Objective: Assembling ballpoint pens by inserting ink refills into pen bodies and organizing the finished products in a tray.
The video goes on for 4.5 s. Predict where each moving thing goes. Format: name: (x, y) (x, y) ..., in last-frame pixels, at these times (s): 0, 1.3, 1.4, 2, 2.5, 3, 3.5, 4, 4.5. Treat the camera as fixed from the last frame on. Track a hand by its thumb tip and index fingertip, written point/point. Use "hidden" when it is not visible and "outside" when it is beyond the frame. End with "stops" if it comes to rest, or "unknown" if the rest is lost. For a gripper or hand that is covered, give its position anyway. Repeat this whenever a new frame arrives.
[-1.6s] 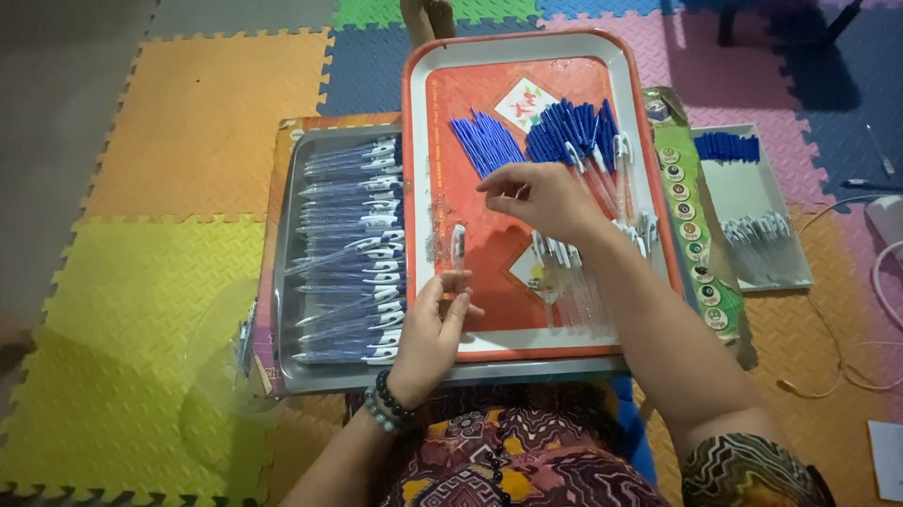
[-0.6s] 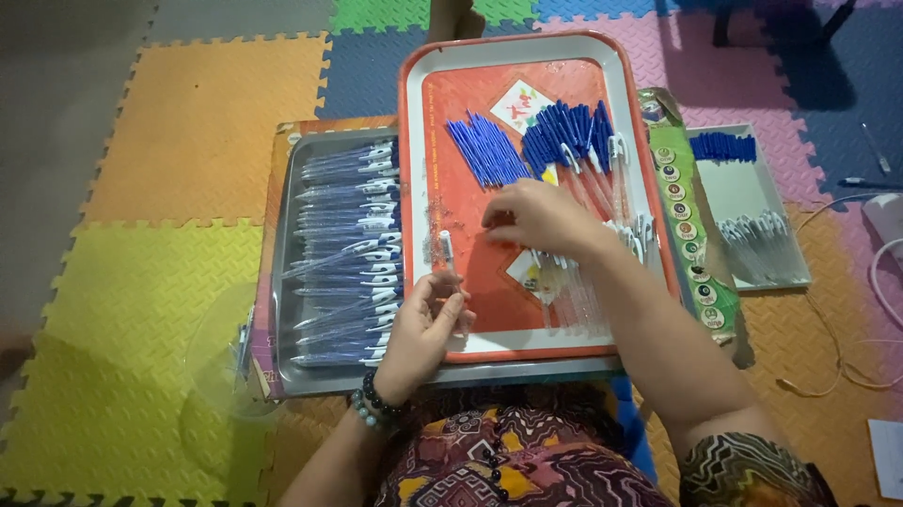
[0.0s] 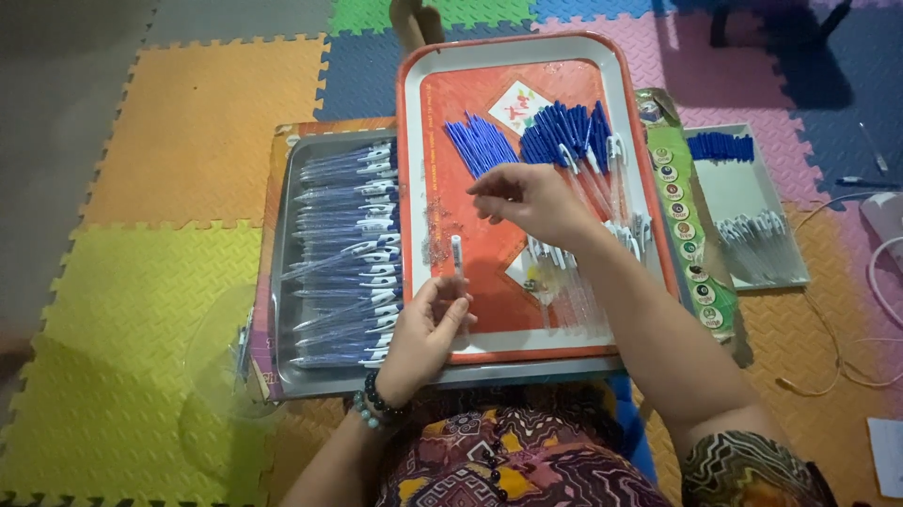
thin blue ink refill: hidden hidden (502, 154) (497, 153) (479, 189) (469, 215) hidden hidden hidden
right hand: (481, 203)/(475, 188) (513, 189)/(516, 175) (519, 192)/(514, 175) (500, 180)/(507, 124) (482, 194)/(491, 121) (470, 221)/(466, 174) (552, 145)/(551, 137) (563, 163)/(566, 154) (525, 169)/(515, 155)

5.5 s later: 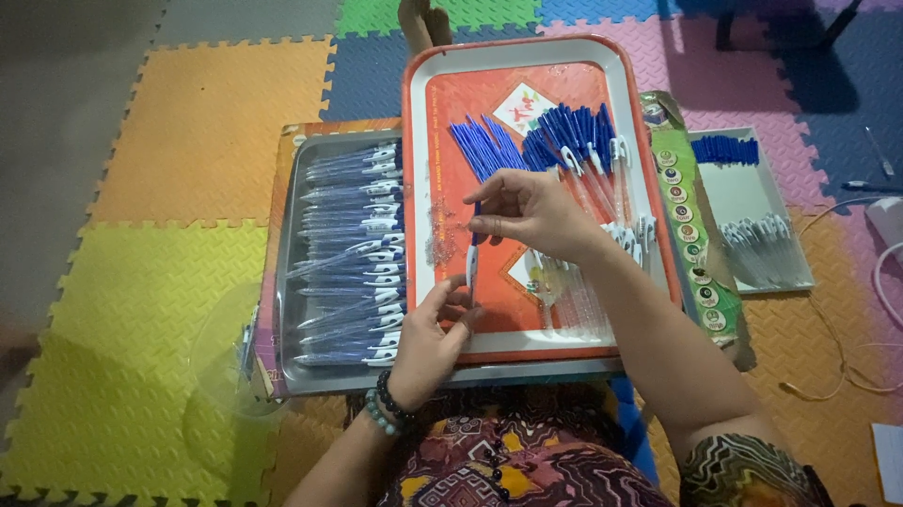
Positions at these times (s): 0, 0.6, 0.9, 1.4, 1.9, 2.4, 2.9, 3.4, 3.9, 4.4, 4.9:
right hand: (474, 226)/(472, 202) (476, 226)/(470, 210) (477, 225)/(471, 213) (479, 224)/(479, 213) (481, 228)/(478, 215) (479, 218)/(478, 207) (477, 225)/(478, 208) (483, 211)/(481, 196) (487, 206)/(482, 191) (488, 214)/(474, 198) (489, 225)/(481, 212)

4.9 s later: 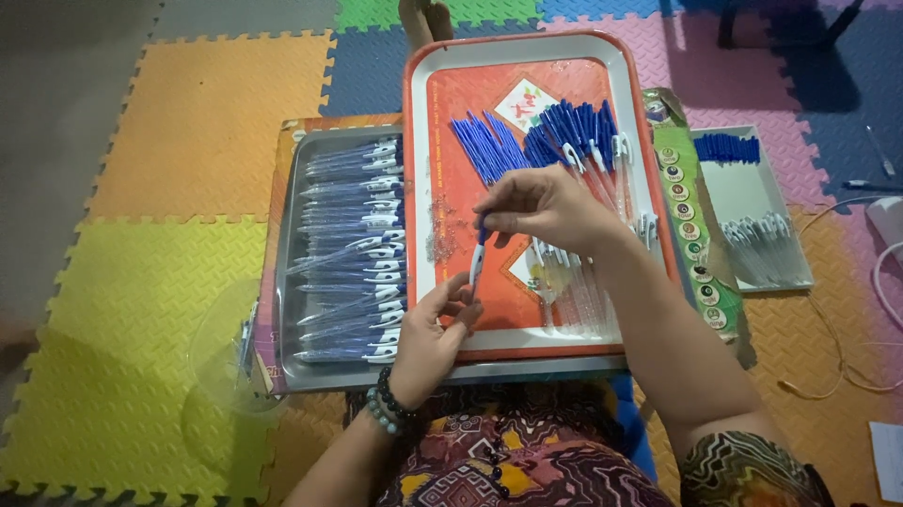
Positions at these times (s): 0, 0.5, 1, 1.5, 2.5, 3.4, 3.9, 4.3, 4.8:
clear pen body with white clip: (473, 282) (472, 281) (468, 282) (473, 276) (454, 265) (450, 274) (446, 273) (340, 256) (340, 254)
dark blue pen plunger: (483, 231) (482, 229) (472, 235) (456, 243) (487, 214) (476, 225) (471, 225) (344, 215) (381, 234)
left hand: (479, 308)/(469, 273) (478, 307)/(469, 272) (476, 302)/(470, 267) (487, 284)/(482, 257) (459, 293)/(458, 265) (453, 304)/(456, 274) (450, 304)/(446, 273) (351, 292)/(336, 259) (319, 279)/(334, 256)
right hand: (490, 221)/(482, 208) (490, 214)/(476, 207) (476, 221)/(462, 213) (459, 226)/(437, 222) (493, 213)/(485, 202) (482, 230)/(475, 227) (477, 231)/(473, 228) (510, 165)/(501, 157) (532, 158)/(531, 152)

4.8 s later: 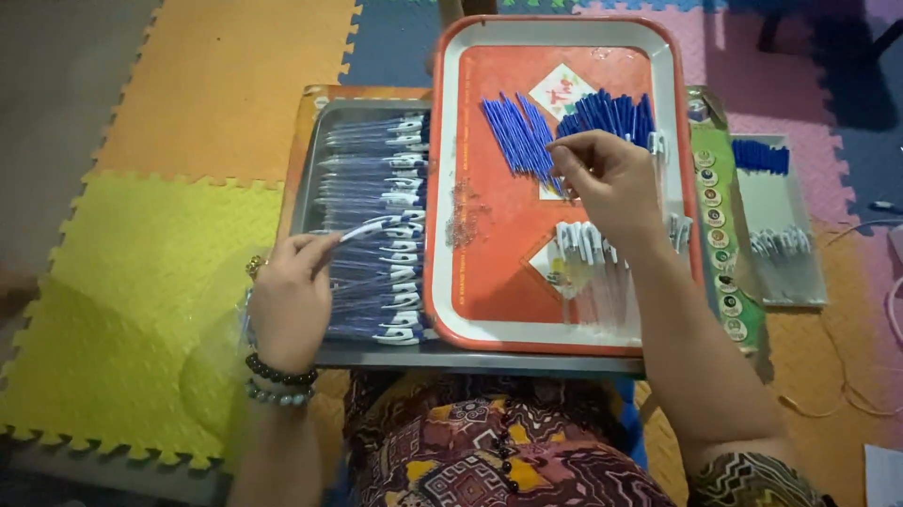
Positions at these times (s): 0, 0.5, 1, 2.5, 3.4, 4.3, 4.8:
clear pen body with white clip: hidden hidden (571, 278) (476, 260) (477, 255) (479, 267) (475, 265)
left hand: (326, 259)/(343, 237) (434, 272)/(461, 249) (537, 307)/(550, 290) (479, 302)/(476, 272) (481, 300)/(477, 264) stops
right hand: (556, 153)/(555, 146) (563, 167)/(561, 162) (519, 199)/(517, 190) (490, 212)/(493, 203) (503, 203)/(503, 195) (494, 209)/(494, 210) (544, 164)/(543, 152)

